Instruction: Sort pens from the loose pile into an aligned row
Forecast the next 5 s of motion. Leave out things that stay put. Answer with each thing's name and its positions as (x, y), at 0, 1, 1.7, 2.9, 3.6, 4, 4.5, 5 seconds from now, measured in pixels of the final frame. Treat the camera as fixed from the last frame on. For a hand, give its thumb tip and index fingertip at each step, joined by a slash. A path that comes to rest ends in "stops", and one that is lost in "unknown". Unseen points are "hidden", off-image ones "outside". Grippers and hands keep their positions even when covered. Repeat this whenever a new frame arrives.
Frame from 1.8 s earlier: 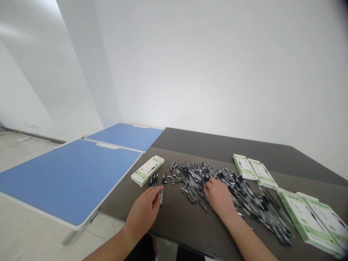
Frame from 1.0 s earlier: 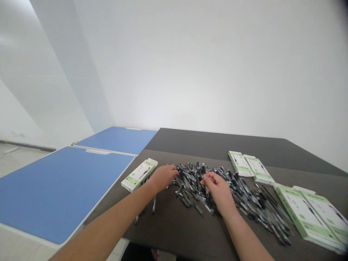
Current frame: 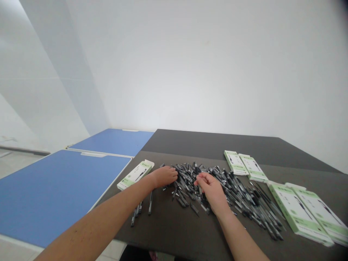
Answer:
clear pen with black grip: (199, 183) (193, 183) (184, 187) (191, 183) (186, 185) (183, 187) stops
thin pen refill: hidden (176, 180) (165, 174) hidden hidden hidden hidden hidden
left hand: (173, 180)/(174, 182) (177, 179)/(177, 176) (163, 169)/(164, 171) (165, 188)/(165, 190) (169, 177)/(172, 182) (174, 177)/(176, 180) (176, 179)/(176, 180) (180, 180)/(180, 183)
right hand: (197, 177)/(196, 179) (185, 188)/(185, 195) (184, 191)/(183, 200) (188, 185)/(185, 191) (185, 189)/(182, 195) (181, 192)/(185, 203) (183, 190)/(181, 188) (181, 192)/(181, 190)

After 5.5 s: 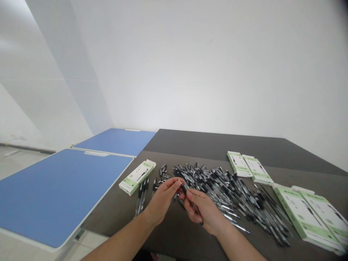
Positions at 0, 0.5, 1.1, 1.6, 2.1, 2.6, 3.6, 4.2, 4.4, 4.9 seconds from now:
clear pen with black grip: (188, 195) (186, 192) (192, 190) (184, 189) (182, 192) (182, 191) (143, 194) hidden hidden hidden
pen cap: hidden hidden hidden (167, 177) (176, 185) hidden hidden hidden hidden hidden
left hand: (182, 182)/(185, 184) (177, 177)/(181, 179) (165, 187)/(166, 188) (167, 173)/(169, 171) (173, 181)/(175, 177) (169, 177)/(172, 173) (146, 193)/(151, 189) (155, 194)/(162, 190) (155, 194)/(162, 190) (160, 185)/(167, 182)
right hand: (186, 192)/(182, 198) (187, 191)/(182, 197) (190, 186)/(185, 190) (184, 193)/(179, 197) (181, 197)/(179, 204) (183, 195)/(181, 204) (152, 198)/(155, 186) (187, 183)/(189, 185) (188, 184)/(188, 186) (192, 181)/(191, 186)

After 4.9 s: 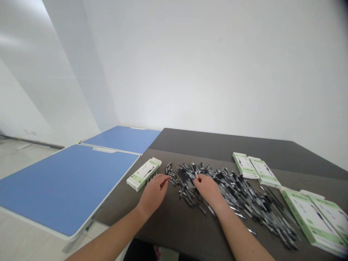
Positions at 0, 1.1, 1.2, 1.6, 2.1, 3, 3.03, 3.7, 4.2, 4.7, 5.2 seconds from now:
clear pen with black grip: hidden hidden hidden hidden (182, 187) (179, 186) (179, 186) (185, 181) (185, 179) (180, 184) (179, 184)
thin pen refill: hidden hidden hidden hidden (171, 179) (153, 173) (153, 173) hidden hidden hidden hidden
left hand: (167, 182)/(173, 179) (176, 207)/(184, 202) (176, 207)/(184, 203) (177, 208)/(185, 204) (169, 178)/(172, 177) (152, 170)/(155, 169) (152, 170)/(154, 169) (165, 179)/(166, 180) (168, 179)/(169, 179) (165, 171)/(166, 170) (171, 175)/(172, 175)
right hand: (197, 179)/(196, 184) (192, 187)/(193, 189) (191, 187)/(192, 189) (193, 187)/(193, 189) (181, 193)/(181, 197) (179, 189)/(178, 197) (179, 189)/(179, 197) (184, 182)/(180, 187) (184, 182)/(180, 187) (179, 187)/(179, 196) (180, 188)/(177, 186)

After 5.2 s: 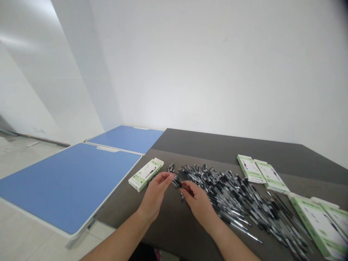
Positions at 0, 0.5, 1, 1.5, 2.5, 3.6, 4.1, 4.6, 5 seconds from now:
clear pen with black grip: (181, 186) (181, 187) (182, 187) (183, 187) (188, 182) (181, 189) (173, 194) (161, 195) (155, 188)
pen cap: hidden hidden hidden hidden (172, 172) (176, 181) hidden hidden hidden
left hand: (173, 177)/(174, 177) (175, 177)/(179, 177) (176, 177)/(180, 178) (177, 174)/(181, 176) (170, 170)/(171, 165) (175, 176)/(176, 174) (160, 207)/(165, 199) (157, 203)/(159, 193) (151, 201)/(156, 190)
right hand: (182, 190)/(179, 188) (181, 190)/(178, 190) (181, 191)/(177, 192) (183, 187)/(178, 191) (187, 183)/(184, 188) (180, 191)/(180, 201) (179, 202)/(175, 189) (168, 202)/(170, 188) (158, 190)/(161, 184)

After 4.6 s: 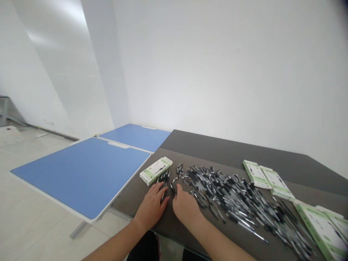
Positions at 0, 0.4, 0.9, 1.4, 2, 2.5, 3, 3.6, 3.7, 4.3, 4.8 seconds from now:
clear pen with black grip: (173, 190) (167, 183) (170, 194) stops
clear pen with black grip: hidden hidden (218, 210) (218, 210) (216, 198) (213, 182) (216, 180) (216, 180) (216, 180) (209, 186) (213, 185)
left hand: (168, 198)/(169, 189) (163, 195)/(167, 186) (163, 195)/(166, 186) (163, 195)/(166, 187) (162, 193)/(164, 185) (184, 178)/(184, 180) (185, 178)/(184, 180) (183, 177)/(182, 180) (184, 177)/(183, 180) (184, 176)/(184, 178) (195, 172)/(195, 173)
right hand: (178, 198)/(179, 185) (168, 186)/(170, 181) (205, 176)/(203, 179) (217, 194)/(217, 199) (220, 197)/(220, 203) (212, 185)/(212, 192) (216, 185)/(216, 191) (216, 186)/(215, 191) (216, 186)/(215, 191) (208, 193)/(207, 199) (211, 189)/(204, 193)

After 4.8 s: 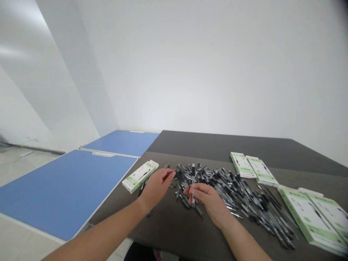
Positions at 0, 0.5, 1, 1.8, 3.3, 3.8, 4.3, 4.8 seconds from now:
clear pen with black grip: (193, 185) (186, 194) (185, 197) (188, 186) (178, 195) (179, 195) (182, 194) (182, 191)
thin pen refill: (175, 173) (158, 166) (158, 168) hidden hidden hidden hidden hidden
left hand: (175, 174)/(177, 175) (157, 162)/(159, 165) (156, 164)/(159, 168) (163, 174)/(164, 176) (162, 186)/(163, 184) (166, 188)/(167, 187) (171, 185)/(173, 184) (171, 179)/(173, 180)
right hand: (190, 190)/(185, 194) (186, 200)/(184, 205) (185, 203)/(185, 208) (188, 193)/(187, 198) (185, 200)/(180, 201) (184, 198)/(181, 196) (187, 193)/(182, 202) (185, 194)/(180, 200)

